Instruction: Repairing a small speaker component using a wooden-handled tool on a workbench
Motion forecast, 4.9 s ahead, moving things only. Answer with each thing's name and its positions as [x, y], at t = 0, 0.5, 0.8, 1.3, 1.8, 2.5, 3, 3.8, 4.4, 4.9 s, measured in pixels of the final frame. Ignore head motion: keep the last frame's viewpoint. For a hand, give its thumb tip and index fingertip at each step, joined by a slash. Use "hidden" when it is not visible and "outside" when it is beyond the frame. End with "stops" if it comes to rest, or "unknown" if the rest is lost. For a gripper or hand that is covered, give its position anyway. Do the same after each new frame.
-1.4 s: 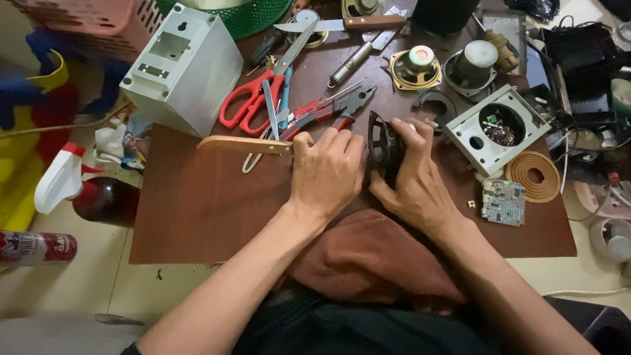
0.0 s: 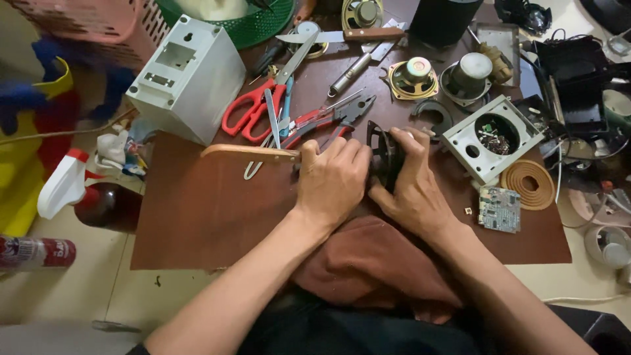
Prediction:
wooden-handled knife: [283, 154] [285, 155] [286, 155] [286, 154] [288, 151] [288, 154] [290, 153] [292, 141] [290, 130] [287, 134]
left hand: [357, 160]/[360, 162] [359, 159]/[363, 162] [361, 161]/[363, 163] [363, 166]/[365, 167] [362, 161]/[365, 166] [363, 162]/[365, 163] [366, 163]/[368, 167] [366, 156]/[367, 159] [366, 157]/[365, 152] [370, 151]/[363, 156]

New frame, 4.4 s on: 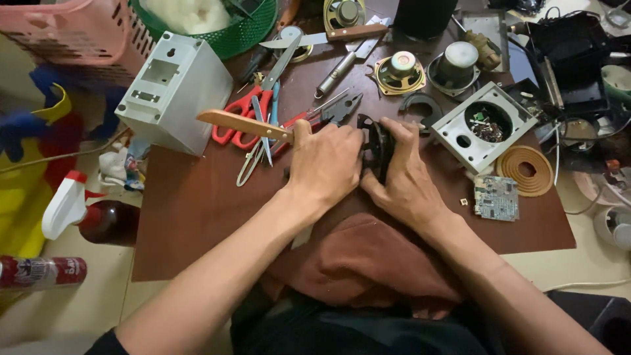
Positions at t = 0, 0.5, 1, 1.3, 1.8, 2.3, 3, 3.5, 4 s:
wooden-handled knife: [278, 134] [276, 139] [277, 136] [279, 133] [278, 139] [276, 137] [247, 182] [297, 206] [303, 137]
left hand: [356, 155]/[354, 150] [359, 149]/[353, 154] [355, 157]/[354, 161] [352, 151]/[359, 149] [351, 157]/[354, 153] [349, 152]/[354, 149] [332, 161]/[340, 157] [331, 165]/[347, 147] [347, 155]/[351, 150]
right hand: [366, 172]/[382, 116] [367, 172]/[385, 116] [369, 172]/[384, 117] [368, 173]/[384, 116] [368, 173]/[384, 117] [367, 171]/[383, 115] [360, 172]/[390, 119] [352, 171]/[387, 125] [354, 172]/[385, 125]

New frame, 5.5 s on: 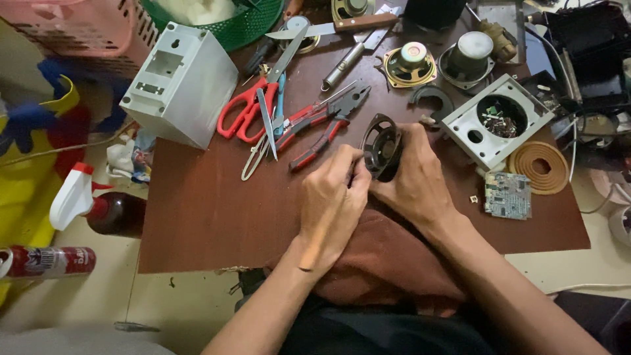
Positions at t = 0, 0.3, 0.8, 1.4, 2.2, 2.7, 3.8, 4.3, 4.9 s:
wooden-handled knife: [326, 223] [341, 219] [316, 185] [319, 167] [320, 153] [316, 112] [315, 106] [309, 113] [315, 118]
left hand: [358, 163]/[361, 160] [361, 158]/[364, 154] [354, 156]/[357, 154] [357, 148]/[359, 151] [361, 150]/[358, 146] [354, 144]/[355, 141] [355, 139]/[359, 136] stops
right hand: [366, 174]/[393, 128] [364, 170]/[395, 130] [360, 169]/[398, 134] [357, 170]/[397, 134] [360, 170]/[396, 134] [355, 164]/[395, 136] stops

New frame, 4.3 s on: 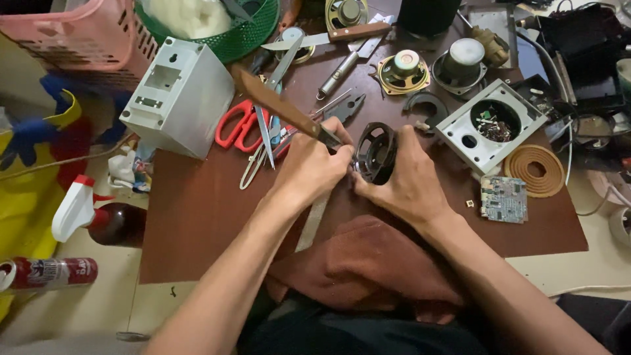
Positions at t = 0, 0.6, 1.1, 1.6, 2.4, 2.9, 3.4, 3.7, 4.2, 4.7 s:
wooden-handled knife: [305, 123] [310, 128] [303, 125] [301, 125] [295, 130] [310, 121] [306, 115] [316, 112] [317, 109] [317, 117]
left hand: [348, 153]/[354, 150] [352, 150]/[355, 147] [348, 152]/[351, 148] [351, 154]/[352, 149] [350, 152]/[352, 144] [349, 153]/[350, 142] [346, 144]/[353, 142] [352, 141]/[355, 142] [352, 143]/[354, 148] [353, 146]/[353, 151]

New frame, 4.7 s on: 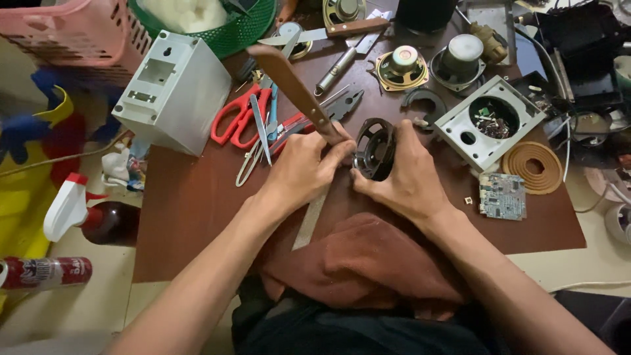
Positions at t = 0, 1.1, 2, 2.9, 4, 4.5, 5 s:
wooden-handled knife: [314, 113] [313, 106] [327, 116] [325, 127] [305, 132] [328, 199] [328, 202]
left hand: [351, 143]/[351, 148] [351, 142]/[351, 148] [356, 156]/[355, 155] [356, 149]/[355, 152] [352, 154]/[353, 158] [359, 165]/[362, 164] [355, 166]/[358, 164]

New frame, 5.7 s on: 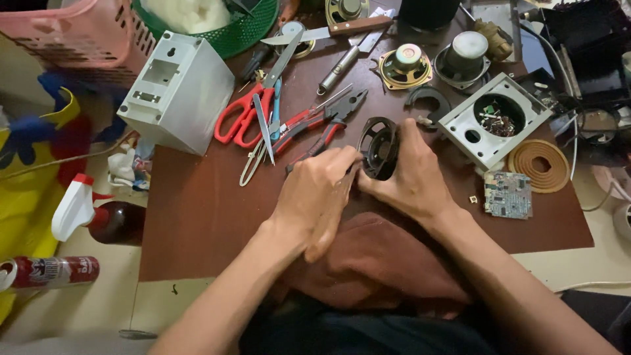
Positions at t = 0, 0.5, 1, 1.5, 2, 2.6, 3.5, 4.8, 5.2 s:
wooden-handled knife: [338, 200] [339, 199] [344, 203] [346, 206] [352, 189] [305, 130] [318, 104] [308, 119] [315, 120]
left hand: [342, 174]/[356, 166] [348, 169]/[355, 166] [351, 179]/[354, 169] [354, 178]/[356, 169] [351, 179]/[359, 162] [352, 154]/[355, 143] [355, 145]/[356, 142] [356, 152]/[357, 151] [358, 149]/[359, 147]
right hand: [355, 167]/[390, 138] [357, 163]/[389, 134] [353, 170]/[388, 134] [352, 168]/[389, 135] [355, 176]/[390, 139] [354, 173]/[392, 137] [360, 165]/[379, 123] stops

